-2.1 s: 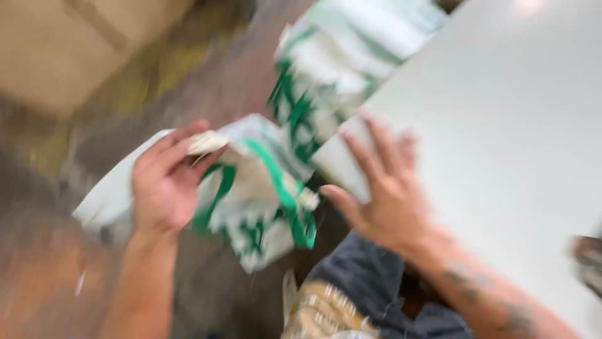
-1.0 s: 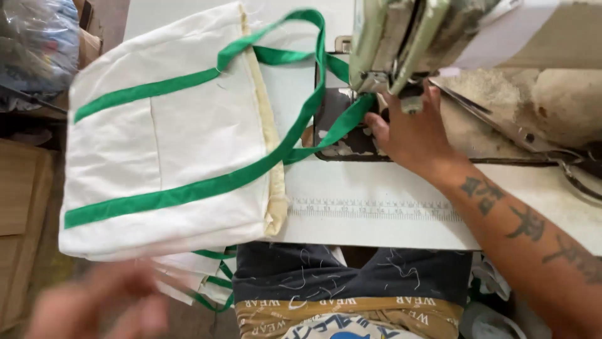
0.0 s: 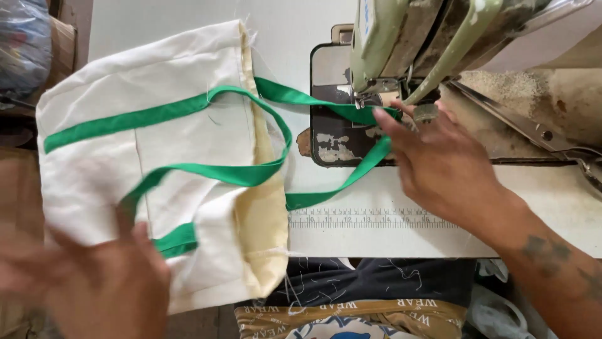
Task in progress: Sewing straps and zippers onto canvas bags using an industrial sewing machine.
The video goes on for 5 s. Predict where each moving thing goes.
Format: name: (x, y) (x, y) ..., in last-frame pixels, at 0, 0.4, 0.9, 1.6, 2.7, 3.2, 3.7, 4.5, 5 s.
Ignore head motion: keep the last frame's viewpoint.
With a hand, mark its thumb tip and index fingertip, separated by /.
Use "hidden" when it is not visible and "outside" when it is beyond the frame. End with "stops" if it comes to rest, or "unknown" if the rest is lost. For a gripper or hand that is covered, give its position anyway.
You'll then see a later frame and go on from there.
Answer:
white canvas bag with green straps: (160, 169) (160, 178) (229, 173) (236, 178) (252, 223) (241, 195) (247, 198) (243, 189) (236, 196)
left hand: (152, 235)/(130, 206) (194, 160)/(186, 96) (286, 191)/(332, 161) (232, 164)/(265, 142) (270, 130)/(268, 134) (320, 173)/(318, 110) (298, 113)/(326, 81) (288, 71)/(279, 97) (286, 99)/(294, 93)
right hand: (395, 153)/(380, 110) (373, 145)/(370, 106) (439, 126)/(462, 118) (348, 233)/(369, 172) (387, 292)/(353, 209) (410, 186)/(444, 164) (415, 171)/(432, 155) (357, 234)/(357, 221) (367, 231)/(354, 207)

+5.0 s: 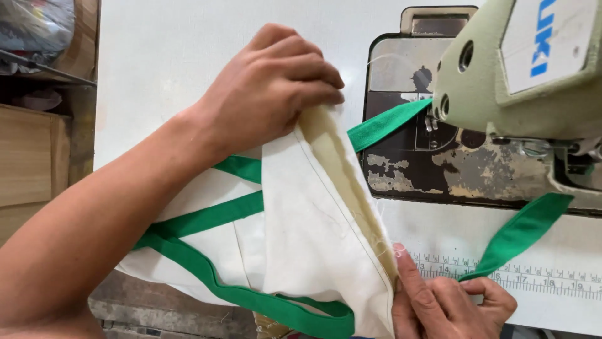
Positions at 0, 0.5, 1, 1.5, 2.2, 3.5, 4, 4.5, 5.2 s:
white canvas bag with green straps: (263, 221) (260, 221) (244, 224) (226, 233) (234, 211) (244, 203) (255, 189) (263, 196) (254, 209)
left hand: (332, 106)/(343, 100) (327, 107)/(320, 109) (312, 163)/(321, 134) (291, 161)/(270, 159) (319, 202)/(336, 123) (328, 212)/(344, 146) (329, 173)/(357, 124) (337, 201)/(372, 140) (345, 182)/(317, 178)
right hand: (415, 276)/(403, 248) (420, 287)/(387, 245) (371, 313)/(351, 270) (349, 306)/(338, 283) (557, 223)/(551, 184) (508, 176)/(490, 131) unknown

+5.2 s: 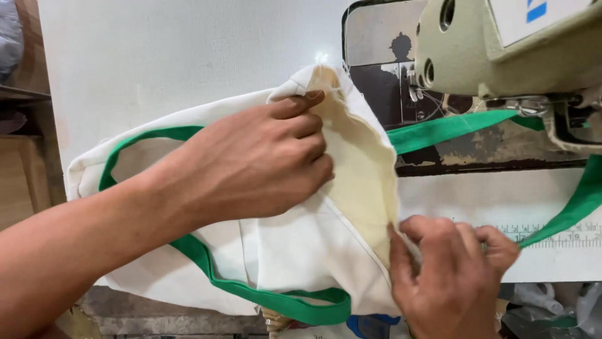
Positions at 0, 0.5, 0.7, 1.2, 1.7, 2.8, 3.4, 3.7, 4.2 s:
white canvas bag with green straps: (245, 207) (246, 199) (247, 206) (254, 208) (266, 192) (235, 226) (239, 223) (233, 223) (224, 223)
left hand: (335, 166)/(306, 166) (365, 112)/(332, 133) (388, 102)/(358, 126) (367, 119)/(357, 119) (385, 110)/(403, 113) (336, 143)/(362, 134) (359, 136)/(373, 131) (359, 146)/(368, 133) (323, 175)/(304, 148)
right hand: (389, 227)/(406, 228) (376, 247)/(360, 209) (400, 247)/(387, 209) (404, 245)/(386, 205) (403, 212)/(419, 195) (364, 267)/(383, 240) (371, 246)/(398, 233) (375, 252)/(364, 246) (351, 265)/(350, 238)

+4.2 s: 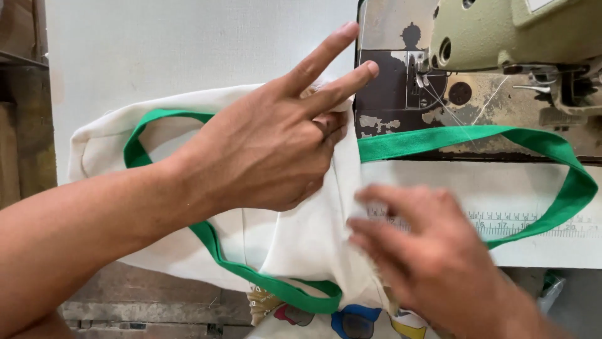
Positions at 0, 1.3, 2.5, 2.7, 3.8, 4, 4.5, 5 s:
white canvas bag with green straps: (230, 193) (237, 202) (232, 229) (226, 230) (216, 214) (219, 208) (261, 164) (271, 181)
left hand: (332, 153)/(313, 128) (342, 215)/(346, 165) (349, 204)/(340, 162) (344, 204)/(339, 160) (347, 206)/(333, 155) (340, 204)/(335, 158) (383, 163)/(384, 122) (384, 170)/(379, 125)
right hand: (351, 241)/(352, 215) (413, 296)/(420, 272) outside outside (346, 225)/(344, 162) (347, 224)/(345, 160) (384, 197)/(393, 128) (432, 117)/(421, 92)

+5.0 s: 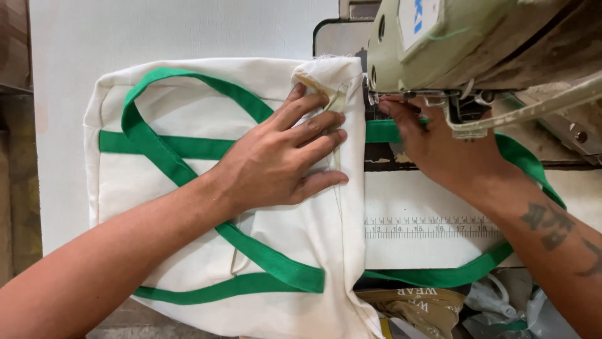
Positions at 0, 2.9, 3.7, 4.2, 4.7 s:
white canvas bag with green straps: (230, 193) hidden outside stops
left hand: (349, 179)/(342, 139) (337, 72)/(335, 89) outside outside/(593, 323) (452, 150)/(464, 69)
right hand: (398, 129)/(389, 106) outside unknown

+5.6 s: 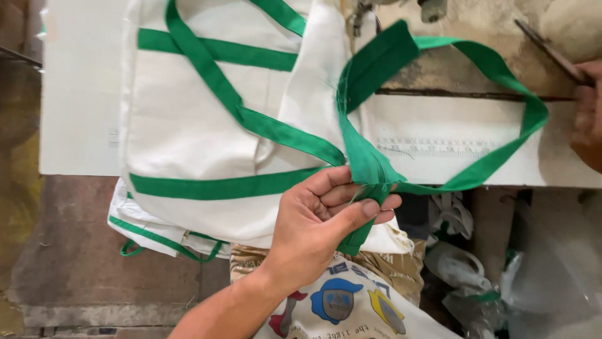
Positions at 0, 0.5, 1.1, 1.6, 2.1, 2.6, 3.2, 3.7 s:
green zipper strip: (356, 118) (361, 126) (360, 125) (361, 124) (366, 124) (356, 171) (390, 267) (369, 179)
large metal scissors: (569, 66) (446, 226) (436, 212) (460, 213) (435, 210) (574, 67) (579, 93) outside
left hand: (373, 206)/(371, 178) (368, 216)/(364, 188) (364, 221)/(353, 183) (366, 218)/(355, 177) (382, 218)/(381, 180) (328, 287)/(326, 257) (284, 193)/(303, 212) (364, 0)/outside
right hand: (579, 85)/(572, 68) (444, 251)/(452, 230) (434, 239)/(456, 220) (451, 236)/(478, 229) (426, 241)/(455, 217) (566, 87)/(567, 71) (559, 83)/(591, 41) (383, 144)/(381, 118)

